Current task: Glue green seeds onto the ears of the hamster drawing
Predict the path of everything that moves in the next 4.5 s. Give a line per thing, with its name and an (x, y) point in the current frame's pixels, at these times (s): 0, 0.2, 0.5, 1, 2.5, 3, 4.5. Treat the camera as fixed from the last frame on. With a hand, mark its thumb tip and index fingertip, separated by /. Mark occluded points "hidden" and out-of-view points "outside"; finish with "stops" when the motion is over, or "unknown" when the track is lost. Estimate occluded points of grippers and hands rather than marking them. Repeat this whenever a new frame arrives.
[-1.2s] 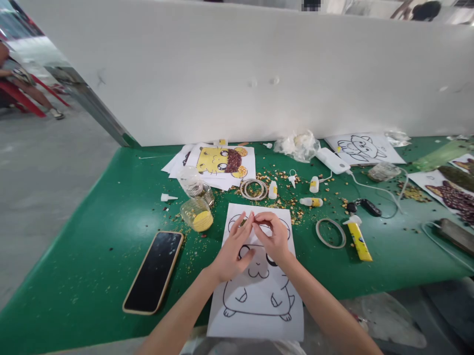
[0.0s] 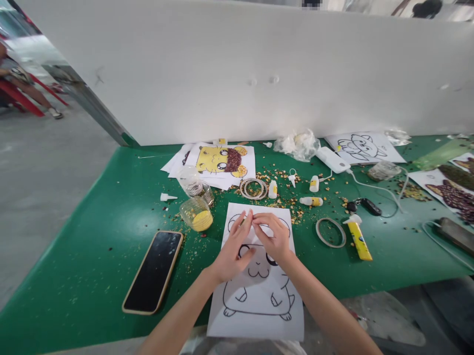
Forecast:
left hand: (252, 248)/(252, 214) (250, 246)/(252, 214) (248, 246)/(253, 214) (250, 246)/(255, 214) (248, 245)/(256, 217) (248, 246)/(256, 216) (238, 228)/(240, 235)
right hand: (257, 226)/(253, 225) (257, 226)/(252, 224) (256, 225)/(251, 224) (258, 224)/(254, 223) (258, 223)/(256, 224) (262, 221)/(259, 222) (297, 198)/(293, 196)

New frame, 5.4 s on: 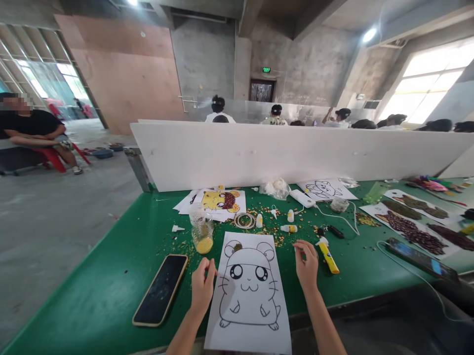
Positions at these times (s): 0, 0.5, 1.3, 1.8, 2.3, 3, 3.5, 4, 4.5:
yellow glue stick: (329, 258) (329, 258) (327, 253) (291, 261) (255, 269) (258, 265) (254, 265) (255, 264) (277, 265)
left hand: (214, 261)/(212, 276) (205, 261)/(208, 258) (224, 264)/(220, 276) (247, 260)/(250, 243) (249, 263)/(250, 234) (246, 251)/(247, 236) (246, 247)/(248, 235) (245, 247)/(247, 234) (264, 274)/(261, 267)
right hand: (297, 248)/(293, 247) (298, 250)/(295, 251) (324, 254)/(332, 253) (289, 253)/(281, 251) (256, 270)/(249, 252) (264, 280)/(239, 282) (256, 284)/(233, 285) (257, 279)/(241, 283) (275, 254)/(271, 260)

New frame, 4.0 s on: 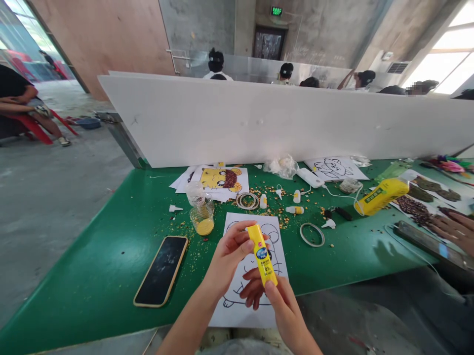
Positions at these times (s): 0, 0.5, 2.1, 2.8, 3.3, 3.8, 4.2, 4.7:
yellow glue stick: (263, 257) (287, 257) (322, 248) (297, 301) (290, 304) (283, 307) (263, 254) (257, 247)
yellow glue stick cap: hidden hidden (237, 290) (240, 329) (233, 331) (224, 334) (233, 249) (233, 225)
left hand: (252, 240)/(254, 224) (273, 268)/(269, 259) (257, 295)/(241, 308) (305, 311)/(272, 315) unknown
right hand: (267, 278)/(247, 278) (287, 247)/(280, 251) (350, 228)/(335, 239) (306, 271)/(277, 283) unknown

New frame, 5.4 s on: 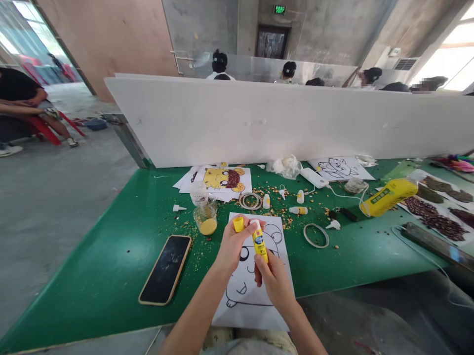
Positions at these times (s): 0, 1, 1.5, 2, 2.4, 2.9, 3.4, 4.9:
yellow glue stick: (259, 243) (276, 226) (246, 213) (242, 217) (254, 209) (243, 216) (242, 215) (254, 207)
yellow glue stick cap: (238, 224) (231, 233) (247, 252) stops
left hand: (258, 225)/(247, 228) (256, 240)/(241, 234) (241, 254)/(249, 242) (242, 254)/(251, 244) (242, 254)/(251, 243) (242, 256)/(250, 247) (242, 255)/(250, 244) (243, 255)/(251, 241)
right hand: (255, 253)/(257, 266) (282, 216)/(274, 222) (240, 213)/(244, 214) (236, 219)/(237, 218) (248, 210)/(248, 210) (236, 219)/(238, 217) (236, 218)/(238, 216) (250, 206)/(251, 207)

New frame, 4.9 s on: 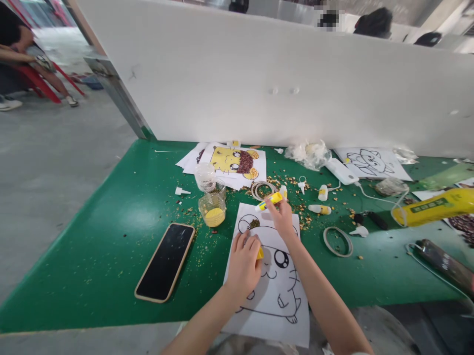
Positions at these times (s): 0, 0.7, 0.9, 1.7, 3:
yellow glue stick: (270, 201) (300, 192) (289, 206) (331, 234) (330, 232)
yellow glue stick cap: (259, 253) (258, 248) (252, 240) (230, 242) (228, 240)
left hand: (254, 256)/(263, 241) (262, 250)/(263, 241) (256, 243)/(257, 233) (231, 245)/(235, 232) (225, 261)/(248, 248)
right hand: (266, 200)/(268, 201) (300, 192)/(299, 190) (284, 205)/(282, 199) (320, 234)/(326, 230) (300, 218)/(300, 200)

